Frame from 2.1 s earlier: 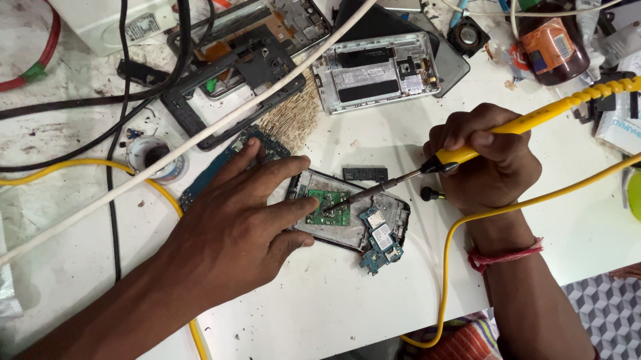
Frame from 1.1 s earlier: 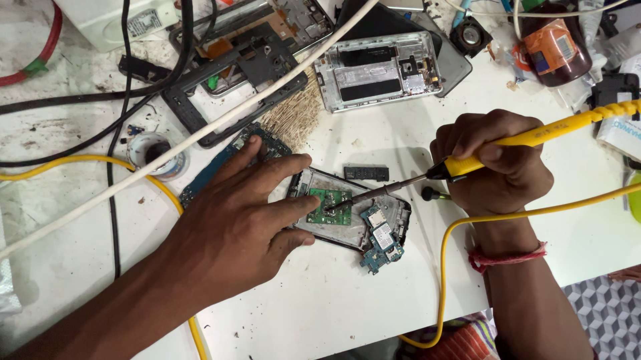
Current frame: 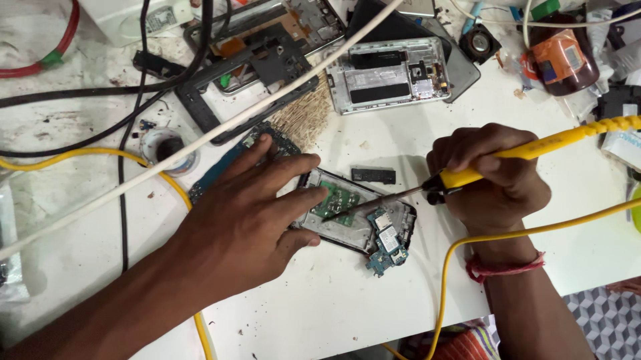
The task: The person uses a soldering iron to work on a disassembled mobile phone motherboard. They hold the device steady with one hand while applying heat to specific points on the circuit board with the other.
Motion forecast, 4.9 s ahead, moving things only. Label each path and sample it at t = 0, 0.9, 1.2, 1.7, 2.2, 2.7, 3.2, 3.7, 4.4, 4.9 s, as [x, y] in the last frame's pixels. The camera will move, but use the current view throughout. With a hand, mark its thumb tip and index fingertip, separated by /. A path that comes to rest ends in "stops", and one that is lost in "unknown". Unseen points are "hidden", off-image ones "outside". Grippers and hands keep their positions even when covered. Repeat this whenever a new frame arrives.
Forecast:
yellow soldering iron: [466, 175] [470, 168] [472, 177] [468, 199] [468, 201] [484, 178] [477, 188] [463, 207] [492, 189] [503, 186]
right hand: [494, 169]/[465, 179] [498, 160]/[467, 167] [492, 170]/[472, 169] [492, 198]/[473, 188] [490, 198]/[466, 189] [512, 174]/[478, 174] [505, 189]/[483, 182] [474, 204]/[468, 192] [524, 194]/[495, 185] [532, 184]/[508, 180]

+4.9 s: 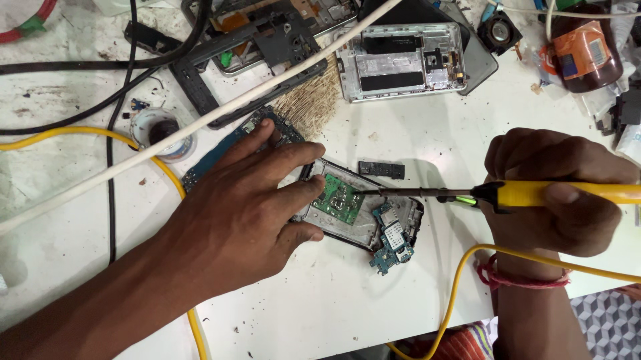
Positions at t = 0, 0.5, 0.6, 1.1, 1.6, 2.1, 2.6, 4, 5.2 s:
yellow soldering iron: [519, 194] [523, 187] [523, 187] [520, 187] [518, 187] [509, 170] [500, 154] [506, 169] [494, 197]
small green circuit board: [339, 199] [340, 200] [340, 200] [339, 201] [341, 200] [343, 199] [343, 199] [341, 206] [333, 212]
black-edged grey phone frame: [361, 207] [361, 207] [361, 207] [361, 207] [361, 207] [361, 207] [361, 207] [361, 207] [349, 219]
left hand: [319, 241]/[318, 187] [320, 240]/[318, 189] [320, 240]/[318, 189] [321, 241]/[318, 190] [322, 241]/[320, 189] [324, 239]/[321, 189] [325, 238]/[322, 186] [318, 245]/[322, 201] [310, 251]/[315, 206]
right hand: [551, 195]/[524, 188] [557, 184]/[525, 184] [555, 185]/[526, 184] [549, 192]/[534, 188] [556, 186]/[562, 193] [542, 168]/[545, 181] [527, 151]/[517, 162] [532, 159]/[502, 170] [532, 193]/[514, 202]

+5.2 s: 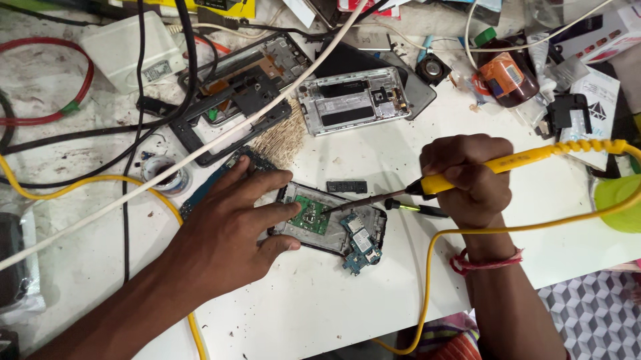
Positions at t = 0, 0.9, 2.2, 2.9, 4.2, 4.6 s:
yellow soldering iron: [439, 183] [435, 172] [436, 167] [438, 166] [452, 180] [449, 182]
left hand: [295, 249]/[295, 212] [295, 246]/[305, 176] [297, 251]/[298, 194] [298, 248]/[295, 191] [292, 250]/[295, 214] [291, 249]/[295, 214]
right hand: [464, 174]/[456, 184] [456, 160]/[447, 167] [459, 153]/[437, 159] [460, 151]/[447, 159] [476, 157]/[451, 174] [473, 159]/[446, 176]

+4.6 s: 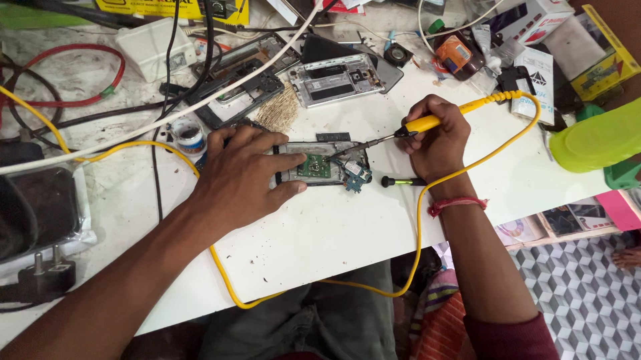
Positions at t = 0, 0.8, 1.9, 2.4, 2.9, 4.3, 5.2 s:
small green circuit board: [314, 166] [313, 167] [312, 165] [309, 160] [310, 154] [308, 151] [307, 149]
black-edged grey phone frame: [324, 164] [322, 165] [320, 162] [318, 156] [319, 151] [321, 147] [321, 145]
left hand: [300, 190]/[299, 163] [299, 193]/[297, 164] [299, 191]/[296, 161] [299, 187]/[296, 156] [301, 181]/[296, 151] [303, 177]/[295, 143] [303, 177]/[294, 144]
right hand: [436, 101]/[418, 120] [431, 104]/[412, 123] [427, 97]/[405, 116] [425, 100]/[403, 117] [428, 100]/[405, 118] [423, 105]/[405, 121] [423, 111]/[410, 122]

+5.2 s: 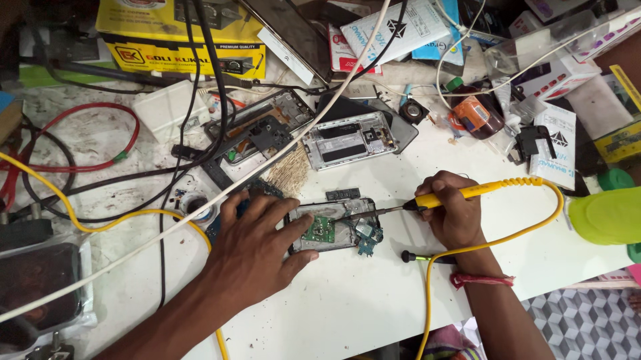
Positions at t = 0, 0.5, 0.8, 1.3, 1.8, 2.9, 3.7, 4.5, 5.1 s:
right hand: [438, 186]/[425, 195] [437, 187]/[431, 197] [438, 187]/[430, 199] [439, 194]/[430, 202] [447, 186]/[433, 197] [444, 187]/[434, 200] [449, 184]/[434, 196] [444, 189]/[439, 202] [442, 187]/[437, 202]

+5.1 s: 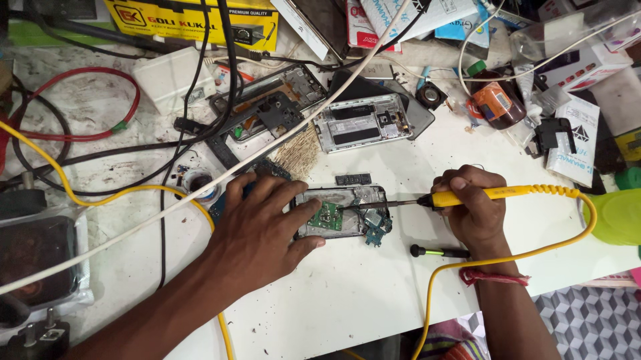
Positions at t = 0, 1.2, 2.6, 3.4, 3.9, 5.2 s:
right hand: [458, 183]/[451, 198] [449, 184]/[454, 192] [455, 186]/[461, 206] [450, 187]/[454, 206] [451, 183]/[458, 204] [450, 167]/[449, 197]

